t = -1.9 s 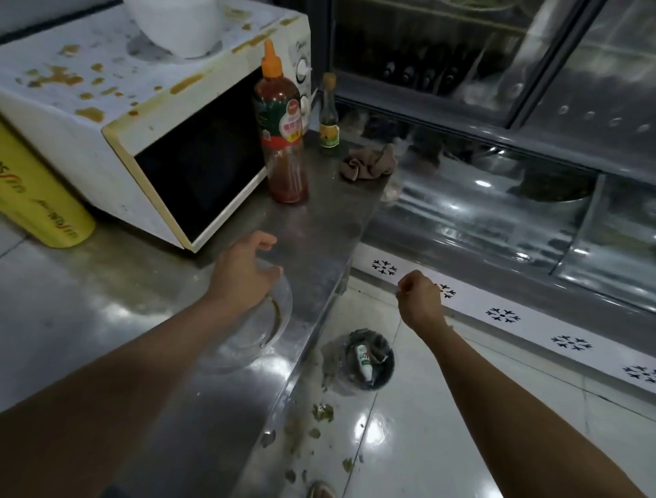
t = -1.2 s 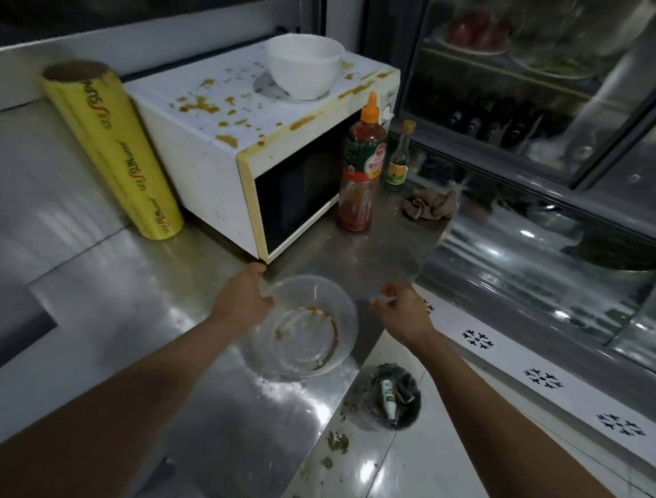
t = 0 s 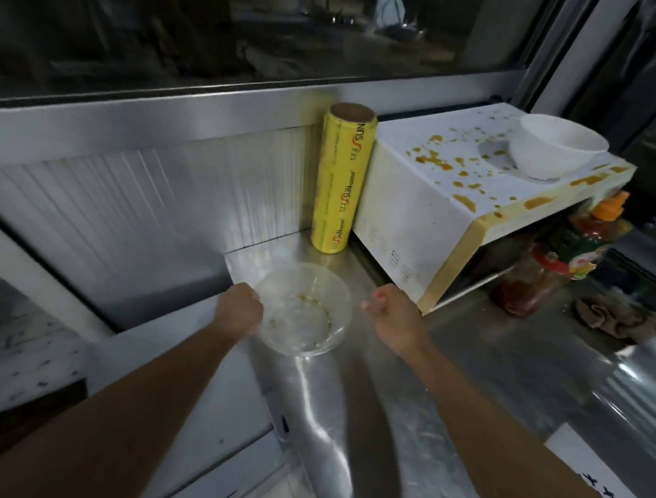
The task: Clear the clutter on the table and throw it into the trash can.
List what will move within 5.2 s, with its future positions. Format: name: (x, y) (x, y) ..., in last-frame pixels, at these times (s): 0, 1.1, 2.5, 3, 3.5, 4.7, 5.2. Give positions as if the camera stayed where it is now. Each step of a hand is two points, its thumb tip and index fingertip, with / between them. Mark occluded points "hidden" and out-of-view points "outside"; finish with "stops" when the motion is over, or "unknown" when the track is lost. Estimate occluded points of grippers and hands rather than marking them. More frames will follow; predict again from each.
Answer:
clear plastic bowl: (301, 309) (286, 305) stops
ketchup bottle with orange cap: (559, 259) (559, 259) (565, 256) (559, 255) (578, 273) (151, 377) (122, 219)
small glass bottle with gold cap: hidden hidden (610, 250) (598, 252) (624, 263) (393, 324) (303, 215)
left hand: (250, 304)/(255, 301) (373, 301)/(359, 262) (580, 273)/(541, 239) (573, 272)/(537, 242) (590, 292)/(552, 258) (211, 394)/(117, 324) (160, 236)/(99, 192)
right hand: (364, 300)/(374, 295) (439, 307)/(459, 291) (605, 245)/(619, 234) (593, 238)/(599, 234) (617, 244)/(625, 241) (383, 266)/(408, 269) (296, 179)/(314, 181)

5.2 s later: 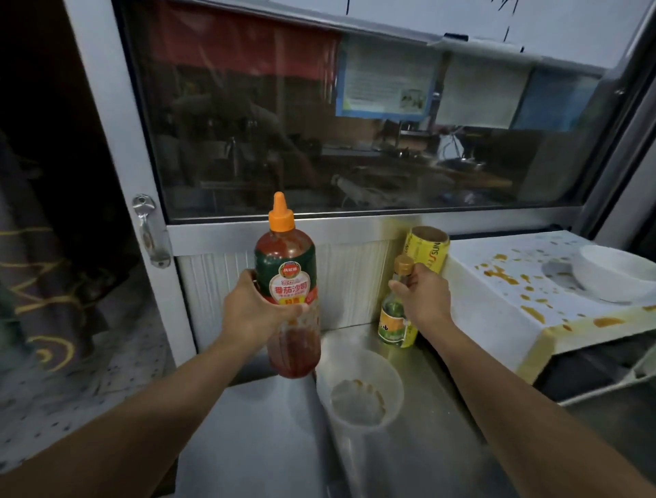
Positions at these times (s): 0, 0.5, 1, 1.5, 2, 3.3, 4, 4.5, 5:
ketchup bottle with orange cap: (288, 292) (310, 280) (319, 287) (345, 293) (357, 294) (354, 286) stops
small glass bottle with gold cap: (395, 305) (374, 302) (370, 307) (374, 303) stops
white ceramic bowl: (615, 273) (615, 273) (615, 273) (615, 273) (615, 273) (615, 273) (609, 272) (593, 270) (494, 267)
left hand: (306, 306)/(274, 274) (323, 294)/(302, 270) (330, 301)/(310, 276) (355, 305)/(335, 283) (367, 307)/(347, 285) (464, 296)/(450, 268) (507, 275)/(496, 255) (486, 271)/(479, 252) (416, 283)/(408, 266)
right hand: (391, 278)/(404, 282) (371, 286)/(379, 286) (370, 289)/(380, 289) (386, 300)/(399, 284) (402, 311)/(418, 294) (554, 313)/(616, 299) (629, 267)/outside (619, 282)/(641, 270) (516, 284)/(527, 262)

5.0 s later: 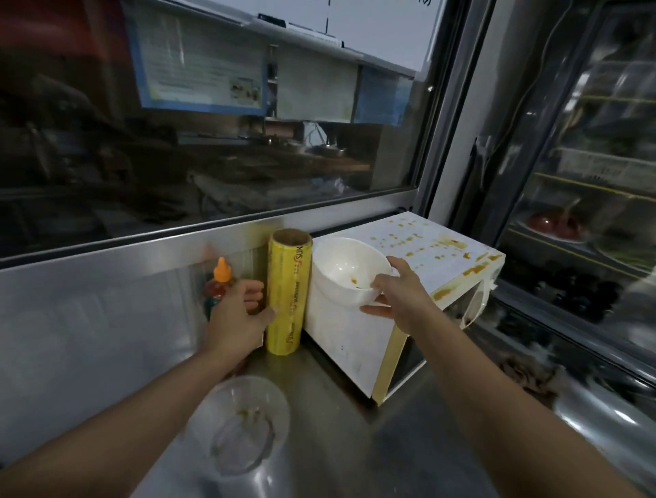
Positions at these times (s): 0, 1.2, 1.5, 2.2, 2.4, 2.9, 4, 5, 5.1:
clear plastic bowl: (241, 424) (232, 421) (230, 415) stops
white ceramic bowl: (351, 271) (226, 413) (228, 405) (220, 409) stops
left hand: (276, 307)/(266, 287) (196, 444)/(184, 415) (197, 435)/(183, 408) (202, 442)/(187, 401) (243, 462)/(237, 419) outside (636, 462)/(592, 427) (549, 406)/(532, 389) (550, 402)/(541, 388)
right hand: (371, 286)/(378, 259) (249, 415)/(251, 381) (246, 404)/(259, 375) (271, 426)/(288, 385) (331, 461)/(357, 415) outside outside (541, 375)/(546, 377) (534, 360)/(532, 363)

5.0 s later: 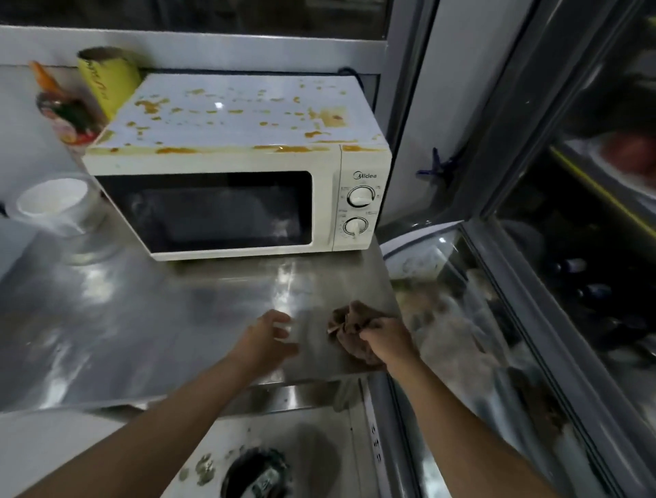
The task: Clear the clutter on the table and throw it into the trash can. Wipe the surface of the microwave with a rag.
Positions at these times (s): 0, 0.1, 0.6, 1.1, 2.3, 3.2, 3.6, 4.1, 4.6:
brown rag: (356, 329) (353, 326) (279, 263) (213, 210) (221, 250) (183, 184) (287, 111) (342, 142) (279, 141)
left hand: (294, 353)/(289, 326) (290, 347)/(284, 325) (231, 315)/(219, 283) (155, 244)/(162, 239) (95, 218)/(119, 217) (78, 61)/(89, 91) (262, 47)/(272, 23) (278, 117)/(276, 93) (225, 162)/(222, 110)
right hand: (362, 334)/(364, 340) (359, 313)/(356, 315) (298, 180)/(282, 192) (203, 79)/(181, 100) (280, 104)/(264, 115) (193, 63)/(176, 68) (271, 76)/(246, 4) (338, 127)/(330, 99) (254, 150)/(243, 125)

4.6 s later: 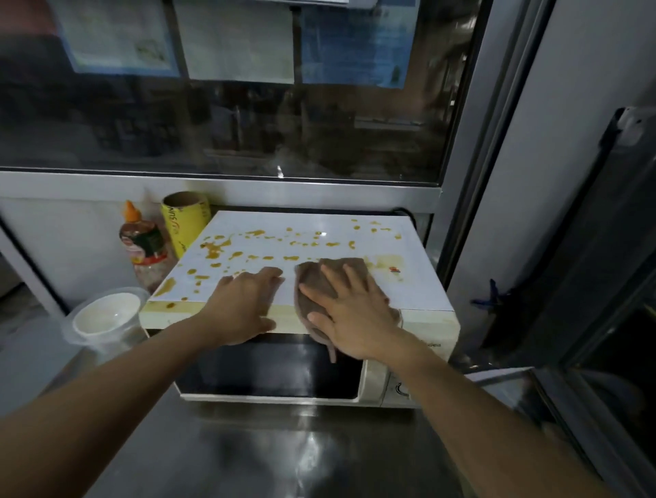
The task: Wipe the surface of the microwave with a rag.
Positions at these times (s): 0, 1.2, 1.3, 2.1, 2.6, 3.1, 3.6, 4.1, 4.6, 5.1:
brown rag: (333, 293) (193, 284) (174, 287) (222, 237) (225, 233) (278, 255) (366, 238) (393, 229) (386, 254) (349, 243)
left hand: (276, 319)/(281, 264) (147, 324)/(135, 265) (143, 324)/(131, 266) (179, 272)/(177, 241) (192, 253)/(192, 226) (227, 247)/(238, 228) (284, 246)/(285, 238) (299, 241)/(299, 236) (305, 256)/(302, 249) (226, 260)/(227, 250)
right hand: (307, 312)/(300, 281) (165, 295)/(166, 268) (151, 307)/(142, 283) (207, 239)/(204, 225) (211, 239)/(205, 224) (273, 262)/(264, 243) (359, 238)/(353, 222) (386, 225)/(383, 213) (376, 254)/(369, 234) (336, 243)/(334, 227)

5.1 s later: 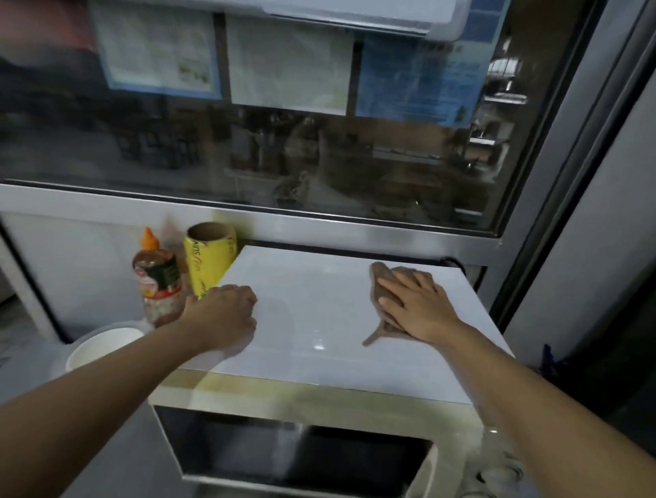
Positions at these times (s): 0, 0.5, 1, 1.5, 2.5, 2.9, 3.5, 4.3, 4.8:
brown rag: (395, 298) (307, 274) (262, 280) (216, 354) (257, 367) (321, 389) (499, 389) (458, 328) (443, 287)
left hand: (254, 313)/(255, 298) (232, 306)/(231, 280) (218, 327)/(200, 277) (178, 368)/(173, 315) (214, 344)/(234, 364) (270, 396)/(296, 330) (473, 394)/(448, 369) (385, 300)/(381, 279) (377, 291)/(375, 275)
right hand: (381, 297)/(377, 277) (298, 271)/(294, 255) (255, 281)/(245, 263) (205, 356)/(195, 324) (263, 311)/(277, 258) (341, 381)/(345, 314) (522, 328)/(546, 323) (448, 325)/(445, 298) (438, 283)/(435, 270)

